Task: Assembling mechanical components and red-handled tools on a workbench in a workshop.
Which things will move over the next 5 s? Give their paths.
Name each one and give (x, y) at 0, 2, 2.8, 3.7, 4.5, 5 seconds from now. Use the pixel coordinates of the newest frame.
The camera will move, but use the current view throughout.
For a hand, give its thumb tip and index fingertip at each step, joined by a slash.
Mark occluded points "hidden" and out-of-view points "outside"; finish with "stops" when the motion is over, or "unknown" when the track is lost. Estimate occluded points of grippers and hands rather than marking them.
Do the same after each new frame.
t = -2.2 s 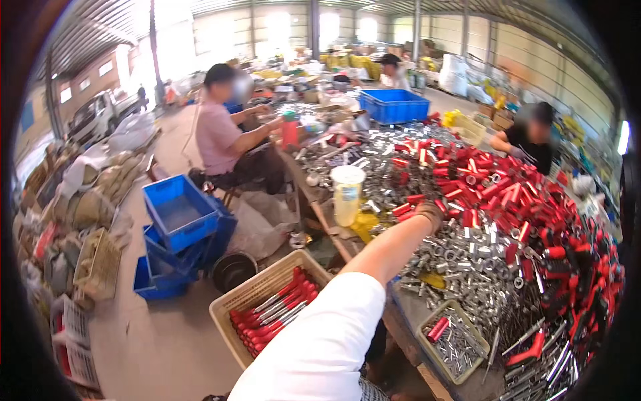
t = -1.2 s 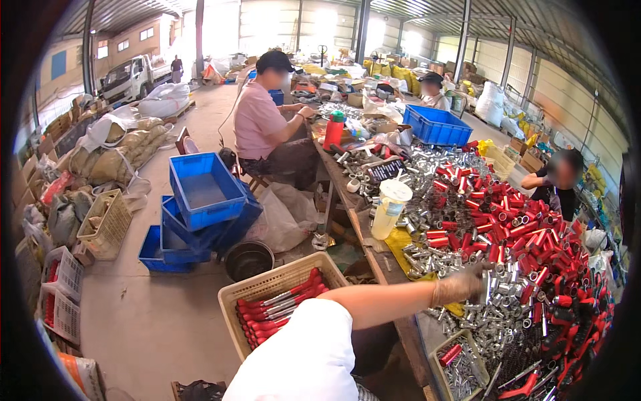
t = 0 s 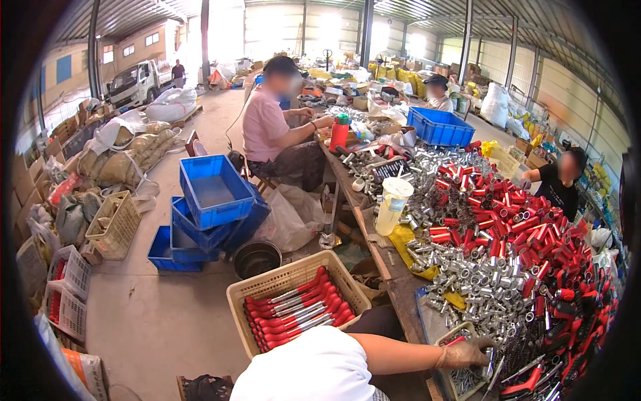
silver metal sleeve: (490, 359) (461, 392) (453, 388) (469, 390) stops
left hand: (487, 363)/(497, 348) outside/(468, 392) (455, 400)/(463, 392) outside/(481, 389) (460, 397)/(465, 388) (460, 395)/(464, 388)

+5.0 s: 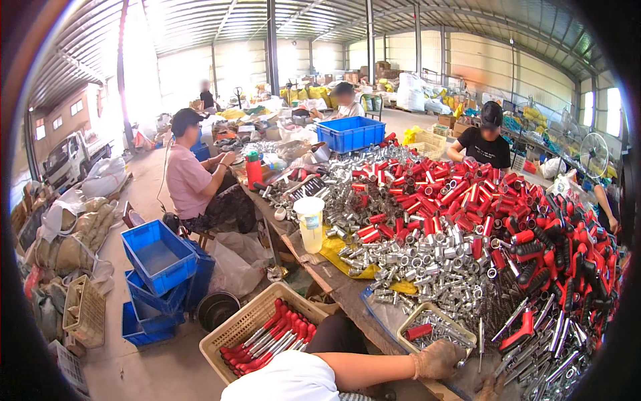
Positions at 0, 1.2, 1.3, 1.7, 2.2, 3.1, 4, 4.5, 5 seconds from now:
silver metal sleeve: (462, 362) (461, 363) (460, 362) (464, 358) (452, 393) (447, 388) outside (441, 380) (454, 364)
steel tool shaft: hidden hidden hidden (491, 399) (463, 398) hidden outside (492, 392) (466, 388)
left hand: (453, 368)/(455, 360) (454, 368)/(458, 358) (455, 369)/(458, 358) (459, 370)/(466, 357) outside/(464, 395) outside/(450, 400) outside/(461, 400) (448, 367)/(459, 368) (451, 349)/(462, 347)
right hand: (492, 374)/(495, 370) (491, 384)/(494, 386) (489, 385)/(492, 388) outside (460, 400)/(454, 397) outside/(443, 398) outside (492, 396)/(487, 392) (459, 393)/(471, 386)

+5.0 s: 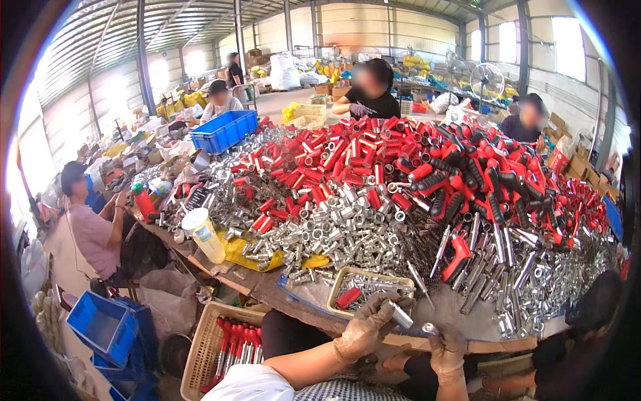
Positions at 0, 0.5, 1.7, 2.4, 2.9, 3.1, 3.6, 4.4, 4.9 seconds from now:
silver metal sleeve: (401, 316) (418, 344) (406, 334) (440, 307) (425, 310) (423, 307) (420, 306) (423, 308) (411, 302)
left hand: (389, 304)/(400, 297) (416, 355)/(426, 336) (403, 332)/(405, 322) (295, 190)/(271, 170) (289, 190)/(281, 180) (296, 186)/(288, 169) (321, 228)/(318, 213) (295, 210)/(294, 206) (278, 211)/(280, 199)
right hand: (426, 336)/(435, 325) (412, 353)/(412, 315) (409, 348)/(412, 328) (440, 325)/(444, 316) (429, 325)/(435, 315) (426, 322)/(435, 311) (423, 321)/(430, 309) (416, 322)/(424, 307) (410, 319)/(420, 302)

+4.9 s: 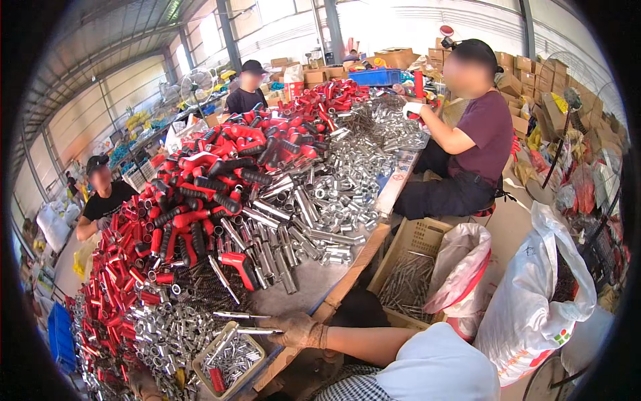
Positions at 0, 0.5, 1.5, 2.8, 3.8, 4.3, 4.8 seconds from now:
silver metal sleeve: (254, 331) (263, 327) (263, 325) (265, 326) (265, 322) (216, 298) (208, 302)
left hand: (138, 366)/(128, 357) (147, 367)/(139, 360) (136, 359)/(129, 355) (158, 368)/(143, 359) (160, 348)/(149, 343) (219, 330)/(207, 322) (222, 346)/(209, 337)
right hand: (271, 339)/(260, 323) (280, 335)/(271, 320) (281, 331)/(271, 318) (280, 332)/(272, 319) (279, 328)/(269, 312) (227, 319)/(224, 313) (219, 327)/(213, 317)

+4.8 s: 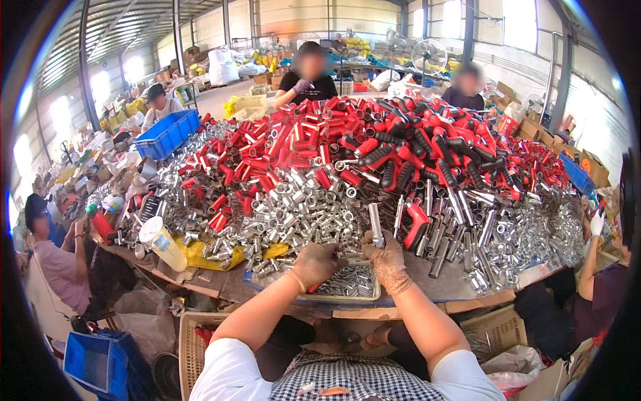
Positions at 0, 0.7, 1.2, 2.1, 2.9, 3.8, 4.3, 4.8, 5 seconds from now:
silver metal sleeve: (376, 225) (367, 219) (359, 226) (362, 232) (361, 247) (367, 238) (373, 257) (377, 258) (381, 259)
steel tool shaft: hidden hidden hidden hidden (340, 259) (344, 258) (355, 267) (357, 281) (361, 284)
left hand: (346, 262)/(341, 246) (342, 252)/(341, 233) (343, 258)/(345, 252) (343, 261)/(341, 251) (338, 279)/(336, 264) (323, 267)/(324, 252) (346, 283)/(343, 265) (347, 292)/(346, 276) (350, 297)/(352, 282)
right hand: (363, 248)/(366, 238) (358, 240)/(358, 233) (358, 249)/(360, 235) (361, 256)/(362, 249) (359, 265)/(355, 264) (357, 256)/(361, 251) (361, 281)/(356, 277) (371, 272)/(360, 276) (371, 276)/(365, 276)

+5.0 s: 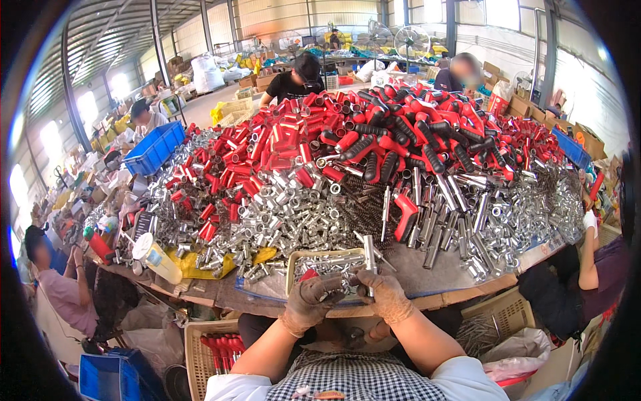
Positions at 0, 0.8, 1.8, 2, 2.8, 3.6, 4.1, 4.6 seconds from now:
silver metal sleeve: (370, 256) (378, 252) (365, 268) (365, 272) (334, 336) (332, 282) (346, 262) (366, 300)
steel tool shaft: (351, 283) hidden hidden hidden (333, 305) hidden hidden (397, 303)
left hand: (341, 297)/(340, 282) (339, 297)/(335, 273) (333, 297)/(331, 284) (333, 295)/(332, 290) (313, 283)/(315, 287) (286, 275)/(281, 271) (279, 279)/(276, 265) (353, 312)/(358, 290)
right hand: (360, 274)/(355, 274) (361, 272)/(363, 264) (357, 287)/(357, 273) (356, 289)/(357, 271) (344, 321)/(334, 313) (331, 294)/(333, 276) (358, 280)/(354, 257) (398, 304)/(388, 289)

